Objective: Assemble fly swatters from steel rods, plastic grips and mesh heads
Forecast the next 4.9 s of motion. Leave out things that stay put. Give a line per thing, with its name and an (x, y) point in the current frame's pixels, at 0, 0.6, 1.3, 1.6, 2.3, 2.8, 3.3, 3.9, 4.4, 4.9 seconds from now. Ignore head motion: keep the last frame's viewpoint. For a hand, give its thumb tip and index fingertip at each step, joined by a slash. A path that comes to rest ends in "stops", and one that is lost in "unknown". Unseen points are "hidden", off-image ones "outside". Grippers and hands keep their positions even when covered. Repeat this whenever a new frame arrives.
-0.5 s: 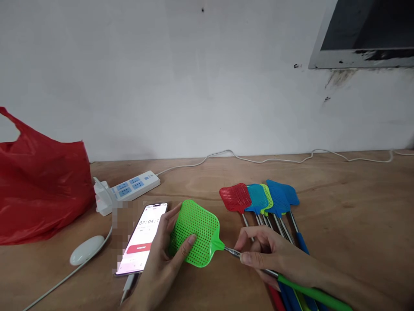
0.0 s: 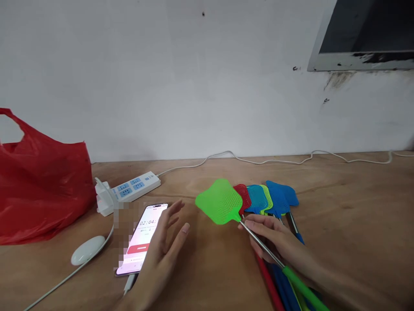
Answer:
green mesh swatter head: (219, 201) (264, 207) (271, 202) (277, 195) (268, 202) (268, 203) (250, 185) (235, 200) (230, 204) (230, 204)
steel rod with green grip: (285, 270) (212, 273) (213, 262) (214, 259) (213, 263) (213, 261) (240, 261) (256, 261) stops
left hand: (187, 224)/(183, 205) (222, 263)/(218, 282) (223, 257)/(214, 284) (220, 258)/(213, 280) (221, 264)/(216, 285) (221, 263)/(217, 285) (220, 259)/(215, 277) (218, 261)/(214, 285) (217, 266)/(214, 289) (218, 267)/(216, 289)
right hand: (243, 220)/(240, 235) (239, 234)/(237, 233) (247, 218)/(245, 220) (259, 202)/(253, 212) (249, 214)/(238, 226) (241, 226)/(235, 230) (241, 219)/(242, 230) (243, 222)/(247, 228) (279, 219)/(271, 216) (291, 228)/(269, 211)

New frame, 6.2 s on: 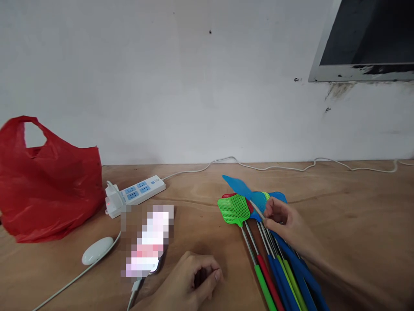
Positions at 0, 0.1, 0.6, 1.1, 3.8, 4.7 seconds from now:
blue mesh swatter head: (237, 187) (232, 188) (271, 196) (272, 215) (271, 214) (280, 216)
steel rod: (261, 215) (257, 218) (245, 238) (232, 261) (226, 253) (232, 257)
blue plastic grip: (294, 261) (288, 255) (229, 271) (215, 281) (204, 274) (217, 269)
left hand: (222, 271)/(220, 291) (222, 271)/(219, 293) (221, 265)/(220, 284) (229, 285)/(217, 291) unknown
right hand: (262, 221)/(270, 217) (259, 221)/(262, 214) (253, 215)/(245, 224) (245, 238)/(242, 240) (253, 217)/(259, 248) (243, 234)/(240, 239)

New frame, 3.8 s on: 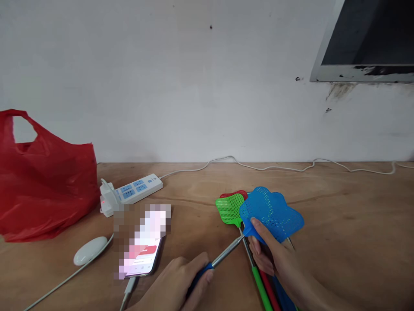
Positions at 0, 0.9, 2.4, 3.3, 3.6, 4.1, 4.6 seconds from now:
blue mesh swatter head: (270, 215) (279, 217) (280, 218) (267, 196) (255, 190) (262, 191) (253, 184)
steel rod: (223, 255) (229, 259) (231, 256) (229, 239) (226, 232) (228, 231) (256, 258)
blue plastic grip: (201, 276) (214, 271) (208, 283) (216, 257) (214, 249) (211, 255) (203, 247)
right hand: (252, 217)/(257, 250) (242, 235)/(238, 240) (249, 232)/(244, 239) (235, 200)/(249, 222) (232, 190)/(243, 212) (238, 188)/(248, 211) (247, 199)/(254, 208)

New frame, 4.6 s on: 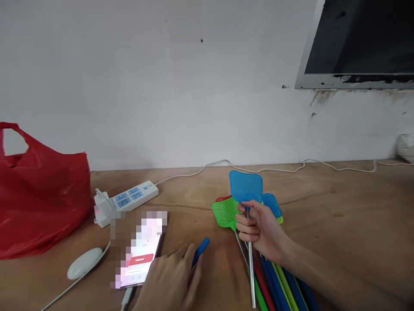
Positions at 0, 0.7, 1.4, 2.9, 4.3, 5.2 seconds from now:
blue mesh swatter head: (246, 187) (213, 211) (202, 247) (192, 227) (184, 228) (184, 228)
steel rod: (250, 259) (264, 269) (229, 260) (265, 253) (237, 255) (203, 273)
blue plastic grip: (199, 251) (161, 252) stops
left hand: (195, 258)/(197, 259) (191, 226)/(188, 206) (198, 230)/(193, 218) (207, 267)/(211, 236) (202, 258)/(208, 259) (201, 259)/(209, 256)
right hand: (241, 202)/(248, 211) (230, 231)/(231, 242) (221, 258)/(235, 283) (243, 207)/(242, 221) (240, 217)/(238, 218) (240, 232)/(247, 241)

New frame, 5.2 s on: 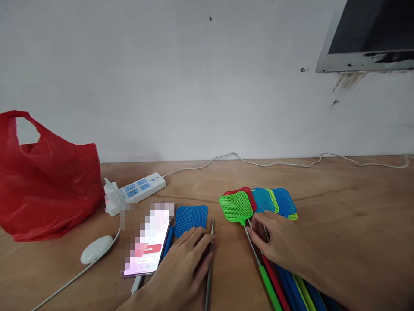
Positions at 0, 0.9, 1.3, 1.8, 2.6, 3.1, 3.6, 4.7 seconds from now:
lime mesh swatter head: (293, 216) (287, 208) (284, 204) (282, 197) (280, 189) (253, 175) (265, 176) (267, 197)
steel rod with lime grip: hidden hidden hidden hidden (310, 241) (305, 230) (254, 233) (223, 248)
left hand: (209, 252)/(217, 250) (205, 252)/(217, 252) (206, 253)/(218, 252) (206, 255)/(219, 252) (205, 255)/(218, 251) (207, 254)/(219, 251) (208, 253)/(216, 253) (225, 258)/(217, 266)
right hand: (250, 227)/(257, 236) (267, 219)/(266, 222) (260, 220)/(265, 228) unknown

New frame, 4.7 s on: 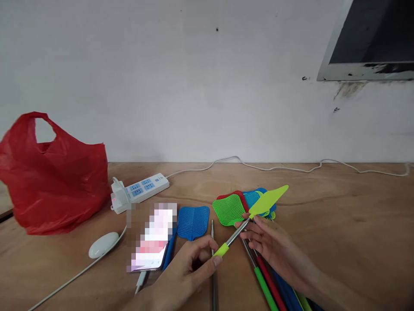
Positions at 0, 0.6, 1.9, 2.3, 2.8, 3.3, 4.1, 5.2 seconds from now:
lime mesh swatter head: (268, 200) (265, 211) (263, 200) (246, 214) (219, 215) (193, 214) (194, 214) (203, 223)
steel rod with lime grip: (225, 247) (212, 251) (210, 242) (209, 243) (209, 242) (213, 254) (266, 256) (266, 260)
left hand: (227, 257)/(219, 265) (214, 254)/(215, 253) (214, 238)/(212, 261) (215, 237)/(213, 260) (214, 237)/(213, 259) (222, 253)/(219, 268) (191, 241)/(197, 224) (196, 241)/(201, 236)
right hand: (255, 218)/(244, 219) (255, 218)/(251, 227) (260, 203)/(269, 215) (253, 210)/(257, 215) (250, 222)/(244, 221) (247, 235)/(234, 226) (254, 216)/(249, 212) (252, 220)/(246, 217)

